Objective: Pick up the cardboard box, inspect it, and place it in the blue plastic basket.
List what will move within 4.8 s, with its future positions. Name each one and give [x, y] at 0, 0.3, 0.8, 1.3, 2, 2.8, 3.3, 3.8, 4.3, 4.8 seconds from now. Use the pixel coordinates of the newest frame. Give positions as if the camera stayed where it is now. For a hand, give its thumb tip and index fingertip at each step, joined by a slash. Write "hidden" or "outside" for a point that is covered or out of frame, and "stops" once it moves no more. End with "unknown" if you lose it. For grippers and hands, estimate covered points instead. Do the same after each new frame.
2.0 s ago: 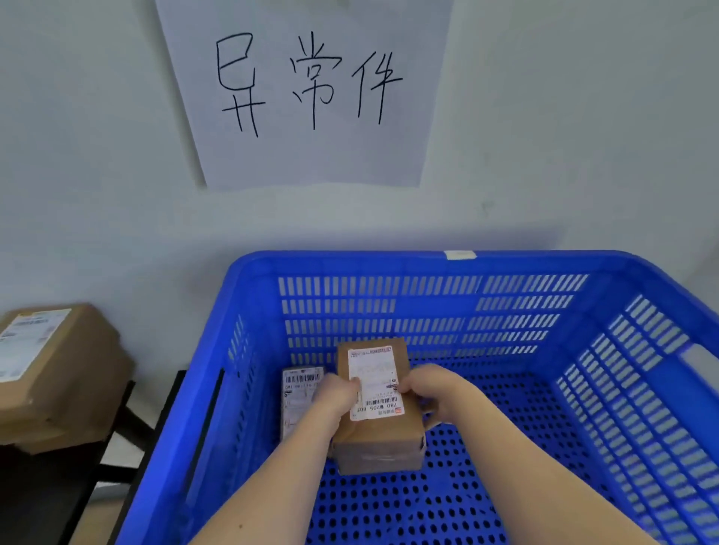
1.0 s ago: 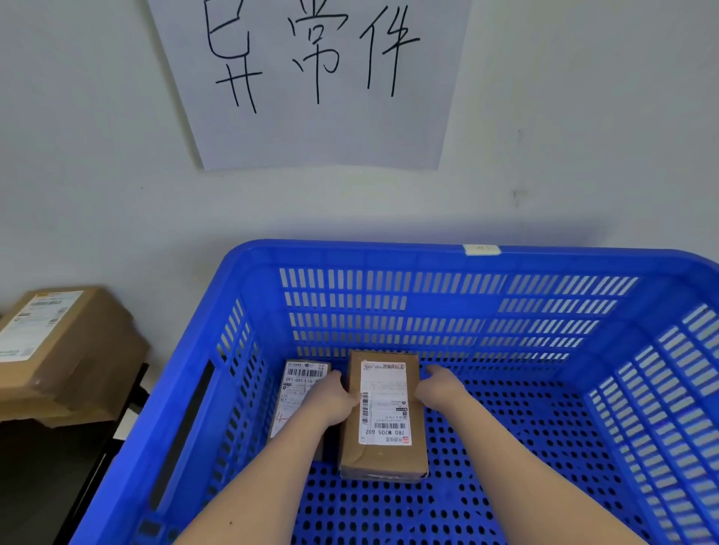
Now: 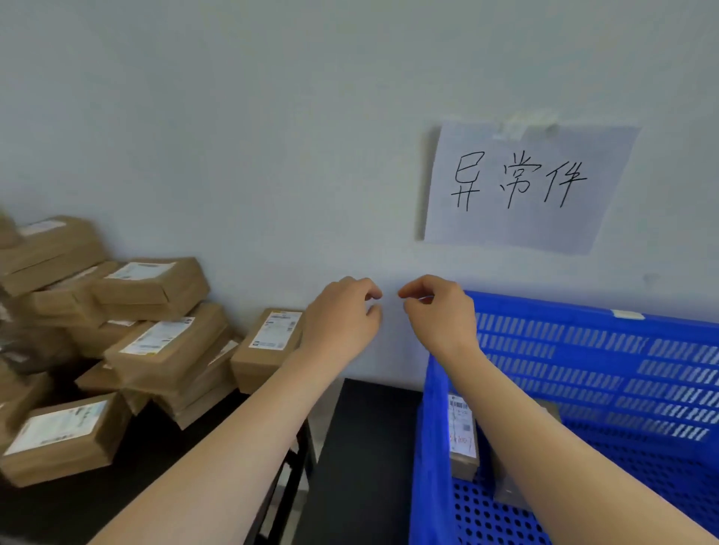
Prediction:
taped cardboard box with red-marked white label: [152, 287] [152, 287] [152, 287] [152, 287] [148, 286] [169, 270] [172, 318] [190, 401] [195, 471] [193, 474]
left hand: [376, 299]/[379, 285] [247, 337]/[257, 322] [118, 373]/[129, 351] [110, 337]/[117, 319] [121, 291]/[121, 271] [104, 264]/[68, 250] [127, 312]/[132, 297] [152, 401]/[169, 357] [172, 457]/[180, 443] [173, 460]/[173, 447]
right hand: [414, 299]/[398, 292] [281, 329]/[260, 324] [148, 355]/[123, 353] [168, 329]/[157, 321] [157, 276]/[188, 293] [160, 276]/[181, 287] [170, 312]/[221, 307] [161, 405]/[186, 384] [170, 466]/[194, 462] [172, 463]/[207, 457]

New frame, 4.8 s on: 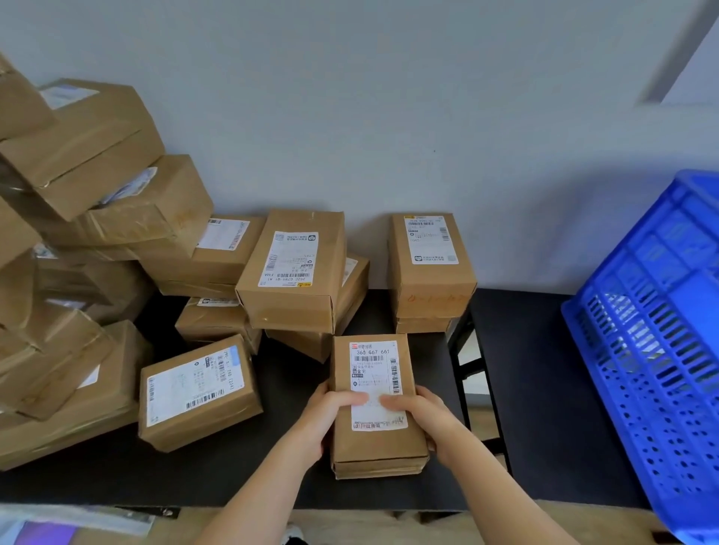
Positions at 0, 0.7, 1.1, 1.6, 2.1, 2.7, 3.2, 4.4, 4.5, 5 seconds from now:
taped cardboard box with red-marked white label: [376, 405] [379, 402] [388, 389] [390, 389] [397, 388] [395, 389] [396, 389] [387, 395] [391, 395] [381, 393]
left hand: [365, 397]/[350, 382] [364, 370]/[342, 368] [353, 352]/[335, 351] [379, 357]/[352, 338] [387, 363]/[365, 342] [384, 364]/[364, 344] [385, 364]/[361, 342] [331, 387]/[337, 369] [329, 387]/[336, 368] [360, 367]/[353, 382]
right hand: [380, 402]/[393, 387] [396, 392]/[399, 391] [422, 388]/[410, 384] [405, 351]/[405, 367] [394, 371]/[401, 368] [393, 372]/[398, 366] [392, 373]/[399, 367] [346, 386]/[408, 328] [355, 384]/[417, 330] [397, 371]/[412, 354]

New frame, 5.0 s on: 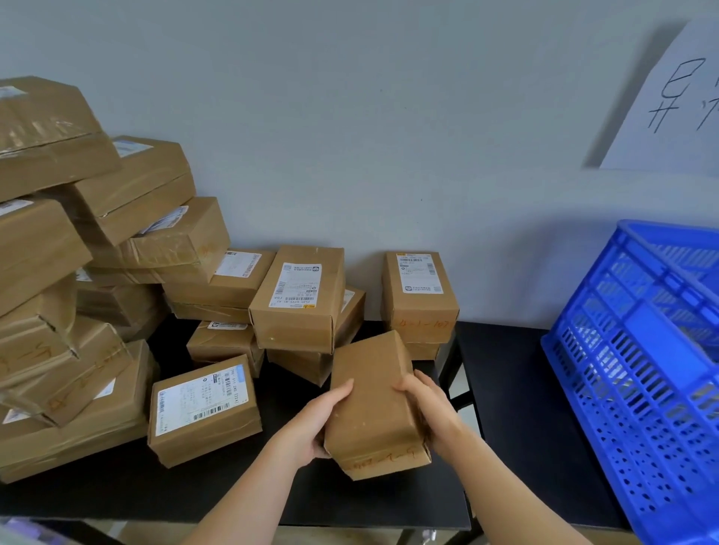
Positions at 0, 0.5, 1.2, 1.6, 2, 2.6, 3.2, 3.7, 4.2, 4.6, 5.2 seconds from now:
taped cardboard box with red-marked white label: [375, 405] [390, 410] [389, 415] [388, 418] [383, 420] [375, 412] [373, 411] [374, 407] [383, 410] stops
left hand: [357, 381]/[349, 398] [388, 391]/[365, 391] [384, 401]/[372, 402] [382, 403]/[368, 403] [380, 401]/[361, 403] [371, 387]/[336, 383] [374, 380]/[329, 370] [369, 367]/[331, 359] [376, 378]/[346, 362] [376, 381]/[351, 365] [375, 386]/[357, 380]
right hand: [390, 384]/[403, 373] [392, 395]/[404, 393] [393, 399]/[412, 394] [391, 404]/[412, 397] [390, 403]/[405, 400] [387, 402]/[400, 394] [384, 400]/[412, 382] [379, 377]/[395, 380] [381, 390]/[395, 384] [382, 395]/[393, 388] [380, 397]/[390, 394]

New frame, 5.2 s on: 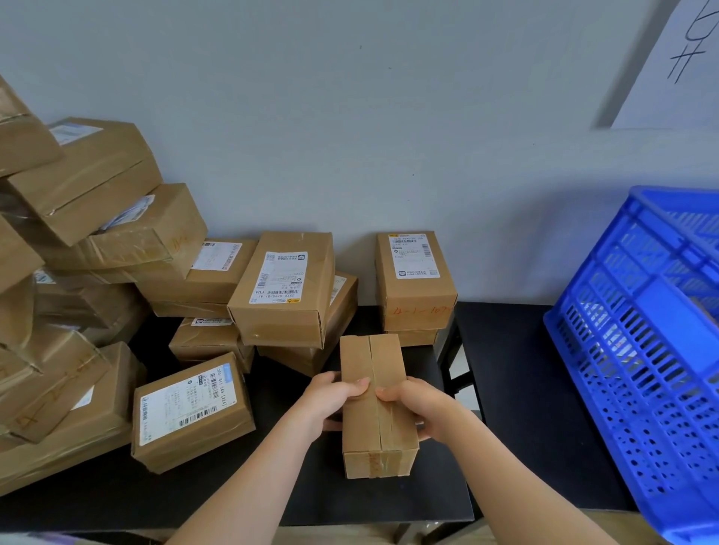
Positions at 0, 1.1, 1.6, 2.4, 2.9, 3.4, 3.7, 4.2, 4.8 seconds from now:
taped cardboard box with red-marked white label: [377, 405] [371, 405] [362, 396] [363, 383] stops
left hand: [369, 380]/[350, 374] [357, 374]/[346, 374] [312, 341]/[331, 362] [357, 348]/[325, 345] [354, 346]/[323, 343] [355, 344]/[329, 347] [355, 347]/[331, 349] [313, 362]/[327, 369] [373, 411]/[356, 389]
right hand: [375, 392]/[386, 386] [368, 384]/[386, 380] [392, 341]/[390, 361] [371, 344]/[389, 341] [365, 346]/[382, 339] [362, 345]/[382, 340] [363, 347]/[380, 341] [404, 370]/[400, 366] [401, 441]/[393, 378]

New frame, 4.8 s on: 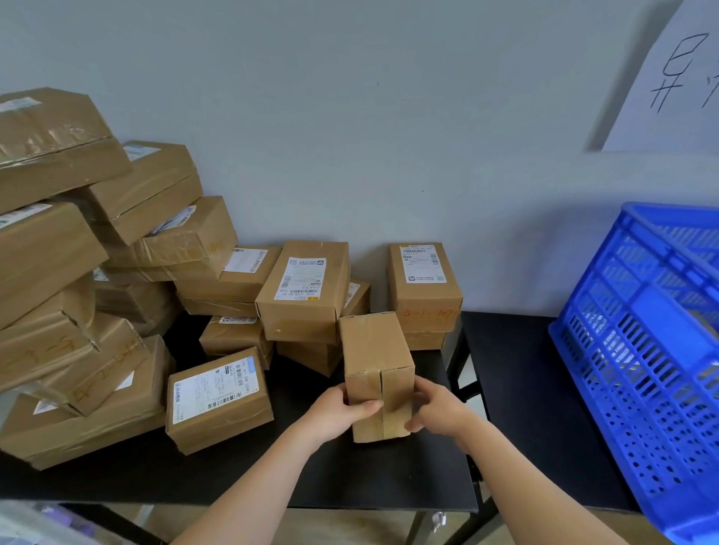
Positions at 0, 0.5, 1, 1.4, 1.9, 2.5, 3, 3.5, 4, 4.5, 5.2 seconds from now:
taped cardboard box with red-marked white label: [377, 375] [389, 385] [388, 407] [384, 396] [386, 388] [386, 388] [384, 387] [378, 388] [377, 399] [383, 397] [407, 338]
left hand: [384, 399]/[368, 382] [382, 370]/[368, 392] [369, 363]/[358, 393] [350, 326]/[360, 359] [373, 341]/[350, 338] [372, 343]/[362, 336] [372, 343]/[361, 337] [339, 340]/[346, 341] [336, 360]/[343, 355] [327, 360]/[333, 348] [365, 313]/[313, 302]
right hand: [410, 429]/[402, 374] [417, 432]/[406, 365] [407, 428]/[399, 364] [392, 361]/[397, 377] [381, 350]/[391, 358] [380, 353]/[391, 355] [380, 352]/[389, 356] [365, 343]/[402, 320] [358, 372]/[403, 340] [382, 362]/[427, 333] [463, 344]/[505, 335]

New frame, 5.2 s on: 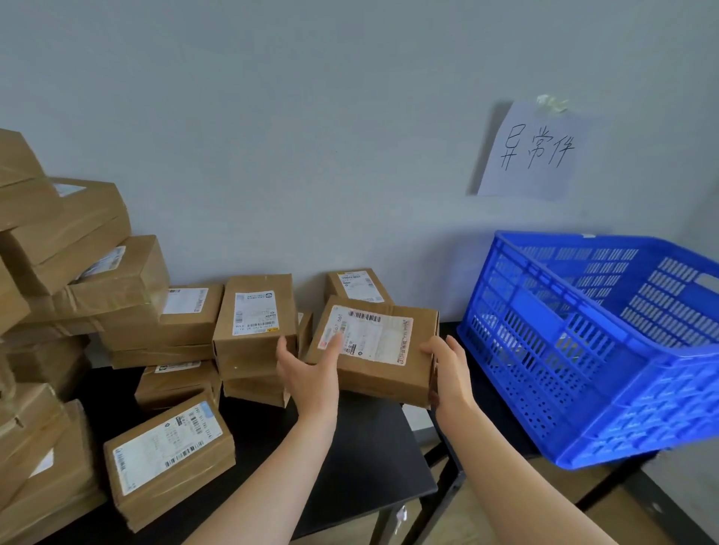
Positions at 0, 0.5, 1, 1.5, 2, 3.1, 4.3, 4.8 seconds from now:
taped cardboard box with red-marked white label: [374, 349] [422, 305] [581, 245] [717, 231] [667, 261] [590, 326] [615, 321] [615, 321]
left hand: [339, 332]/[283, 331] [422, 312]/[379, 297] [567, 257]/[528, 232] [691, 234]/[645, 220] [653, 257]/[634, 259] [587, 323]/[571, 321] [591, 286]/[575, 285] [601, 244]/[592, 239]
right hand: [420, 346]/[443, 335] [461, 322]/[491, 308] [606, 264]/[608, 252] outside [673, 262]/[672, 261] [608, 329]/[595, 328] [621, 295]/[610, 294] [621, 250]/[604, 246]

